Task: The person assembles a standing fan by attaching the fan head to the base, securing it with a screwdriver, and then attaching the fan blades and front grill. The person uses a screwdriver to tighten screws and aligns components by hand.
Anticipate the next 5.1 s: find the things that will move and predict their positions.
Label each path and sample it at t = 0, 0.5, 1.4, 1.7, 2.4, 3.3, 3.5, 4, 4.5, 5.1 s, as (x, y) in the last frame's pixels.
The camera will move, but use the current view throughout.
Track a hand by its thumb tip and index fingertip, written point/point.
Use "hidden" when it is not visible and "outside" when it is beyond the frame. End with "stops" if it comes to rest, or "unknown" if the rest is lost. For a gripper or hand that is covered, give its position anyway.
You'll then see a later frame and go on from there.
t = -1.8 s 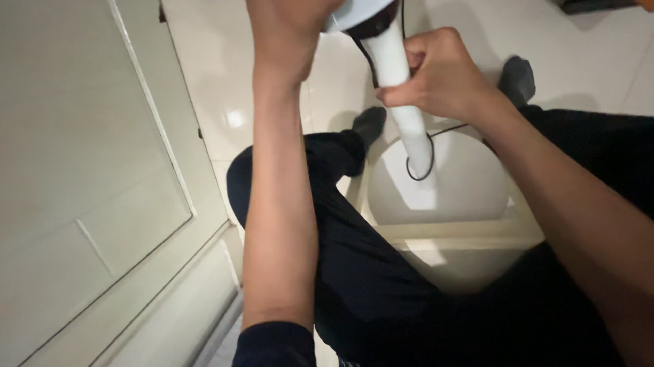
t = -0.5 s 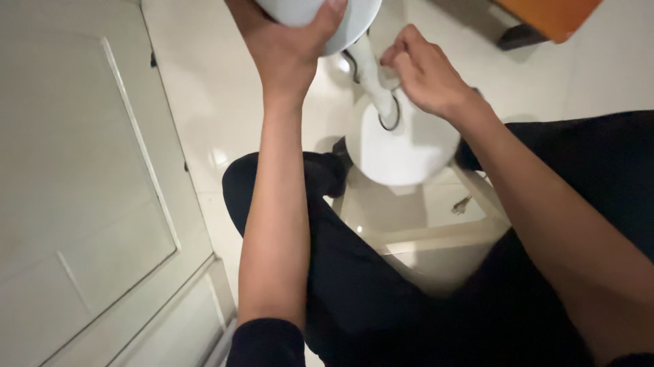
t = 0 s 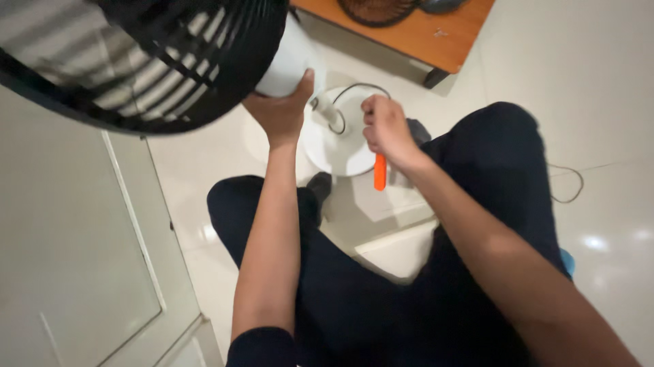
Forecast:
standing fan with black cage and white base: (286, 61) (293, 77) (257, 76) (263, 75) (272, 78) (274, 75) (280, 74) (283, 74) (293, 73) (295, 72)
orange-handled screwdriver: (380, 163) (385, 164) (360, 145) (364, 139) hidden (386, 113) hidden hidden hidden hidden
left hand: (310, 75)/(260, 58) (315, 86)/(274, 73) (288, 81)/(225, 81) (293, 82)/(228, 83) (298, 85)/(237, 83) (304, 81)/(241, 79) (305, 82)/(246, 75) (308, 81)/(249, 76) (315, 87)/(264, 73) (315, 83)/(261, 68)
right hand: (379, 100)/(365, 112) (361, 98)/(359, 105) (338, 90)/(332, 84) (333, 83)/(325, 72) (329, 86)/(323, 80) (335, 92)/(334, 88) (332, 88)/(331, 88) (334, 87)/(333, 82) (341, 93)/(333, 87) (336, 93)/(335, 82)

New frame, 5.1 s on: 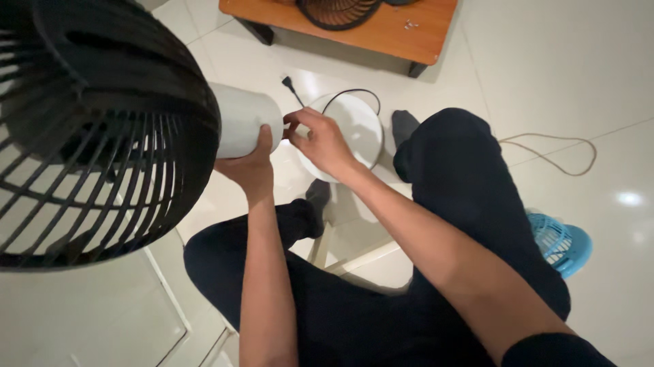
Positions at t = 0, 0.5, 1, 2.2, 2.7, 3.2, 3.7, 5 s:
standing fan with black cage and white base: (243, 120) (246, 116) (248, 113) (249, 116) (253, 116) (249, 115) (246, 119) (225, 125)
orange-handled screwdriver: hidden hidden hidden hidden hidden (319, 167) (337, 169) (321, 142)
left hand: (266, 126)/(208, 125) (271, 122)/(216, 123) (273, 122)/(215, 119) (272, 123)/(219, 118) (275, 125)/(232, 116) (271, 125)/(212, 122) (268, 127)/(209, 125) (252, 135)/(178, 143)
right hand: (288, 133)/(285, 122) (295, 126)/(293, 116) (294, 125)/(292, 116) (292, 128)/(289, 117) (294, 128)/(292, 119) (315, 127)/(304, 128) (325, 127)/(318, 140) (317, 150)/(299, 136)

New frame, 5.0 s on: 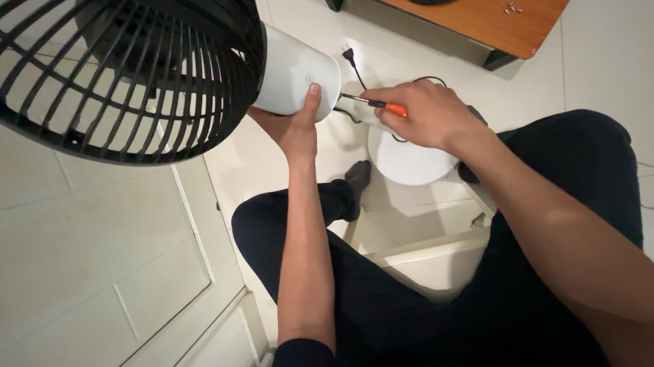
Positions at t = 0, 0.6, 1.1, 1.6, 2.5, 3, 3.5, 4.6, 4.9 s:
standing fan with black cage and white base: (291, 74) (301, 76) (289, 74) (287, 73) (297, 77) (301, 83) (306, 81) (304, 68) (306, 66)
orange-handled screwdriver: (386, 106) (386, 106) (375, 111) (380, 108) (379, 107) (381, 111) (386, 114) (383, 121) (389, 115)
left hand: (316, 89)/(242, 85) (324, 93)/(249, 85) (316, 92)/(244, 83) (313, 91)/(239, 82) (321, 95)/(251, 82) (325, 100)/(259, 86) (326, 99)/(259, 84) (326, 93)/(260, 73) (329, 91)/(256, 69)
right hand: (381, 113)/(364, 97) (379, 112)/(387, 110) (385, 120)/(383, 107) (390, 115)/(388, 98) (384, 120)/(395, 114) (385, 124)/(393, 107) (391, 126)/(399, 109) (378, 121)/(385, 128) (396, 126)/(403, 117)

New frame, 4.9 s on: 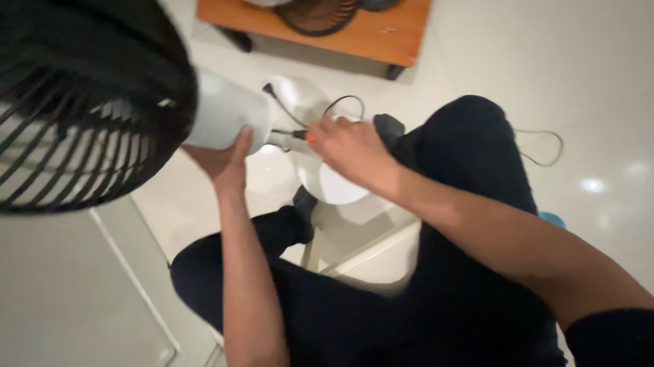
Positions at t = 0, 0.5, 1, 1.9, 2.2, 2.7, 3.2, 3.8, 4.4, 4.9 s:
standing fan with black cage and white base: (225, 110) (223, 106) (218, 109) (232, 102) (231, 100) (224, 103) (222, 96) (223, 104) (227, 106) (218, 101)
left hand: (253, 128)/(176, 123) (249, 126)/(168, 117) (247, 125)/(168, 116) (255, 121)/(185, 112) (254, 119)/(180, 111) (248, 120)/(171, 108) (249, 117)/(168, 106) (247, 124)/(173, 104) (250, 129)/(180, 114) (242, 126)/(172, 113)
right hand: (318, 144)/(322, 135) (308, 144)/(321, 148) (314, 148)/(319, 143) (301, 138)/(313, 144) (307, 142)/(318, 142) (306, 141)/(315, 144) (312, 144)/(322, 135) (307, 139)/(314, 149) (304, 152)/(314, 149) (303, 143)/(306, 146)

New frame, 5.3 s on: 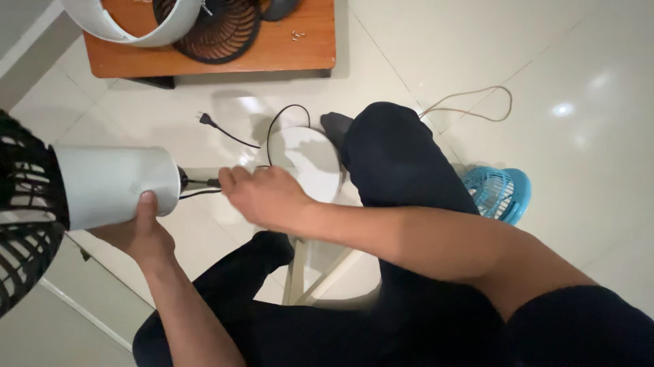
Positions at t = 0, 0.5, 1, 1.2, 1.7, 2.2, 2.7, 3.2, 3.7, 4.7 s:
standing fan with black cage and white base: (110, 186) (134, 184) (130, 188) (132, 184) (119, 197) (131, 195) (122, 196) (121, 198) (108, 188) (119, 175)
orange-handled screwdriver: (221, 183) (229, 186) (232, 188) (234, 188) (220, 197) (235, 201) (230, 193) (222, 193) (247, 160) (285, 25)
left hand: (153, 196)/(87, 192) (168, 193)/(92, 193) (172, 194)/(92, 199) (176, 189)/(96, 198) (175, 188)/(112, 192) (185, 186)/(130, 178) (178, 189)/(130, 178) (176, 187)/(136, 178) (169, 177)/(141, 178) (176, 187)/(164, 190)
right hand: (247, 193)/(240, 180) (229, 186)/(242, 189) (233, 196)/(244, 194) (229, 188)/(239, 197) (224, 204)/(231, 193) (221, 189)/(229, 207) (220, 202)/(235, 198) (214, 200)/(226, 206) (237, 172)/(243, 159) (276, 28)/(284, 21)

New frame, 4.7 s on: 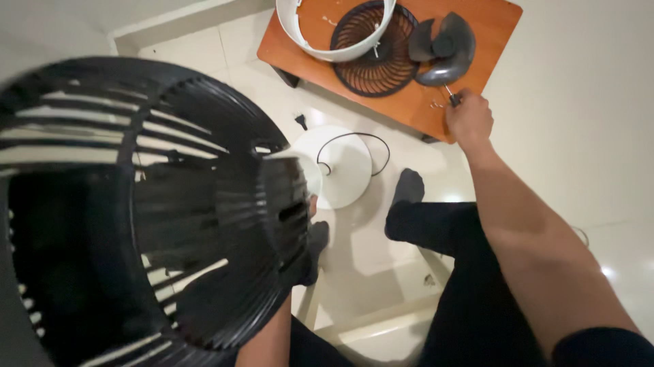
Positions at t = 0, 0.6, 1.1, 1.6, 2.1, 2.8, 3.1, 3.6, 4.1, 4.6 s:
standing fan with black cage and white base: (296, 183) (296, 161) (296, 163) (303, 175) (291, 197) (291, 197) (291, 197) (291, 197) (283, 215) (289, 213)
orange-handled screwdriver: (456, 102) (441, 101) (447, 97) (445, 87) (467, 108) (483, 128) (467, 121) (447, 119) (451, 105) (356, 136)
left hand: (303, 197)/(291, 193) (302, 196)/(288, 187) (300, 199)/(285, 186) (301, 202)/(285, 187) (136, 346)/(110, 315) (98, 342)/(78, 325) (196, 314)/(178, 297) (168, 357)/(127, 347) (158, 322)/(159, 306) (150, 323)/(172, 307)
right hand: (447, 101)/(455, 98) (436, 103)/(442, 101) (439, 98)/(445, 96) (434, 87)/(440, 89) (447, 112)/(449, 114) (466, 125)/(468, 127) (455, 119)/(455, 124) (440, 106)/(440, 113) (436, 96)/(439, 88) (329, 138)/(324, 127)

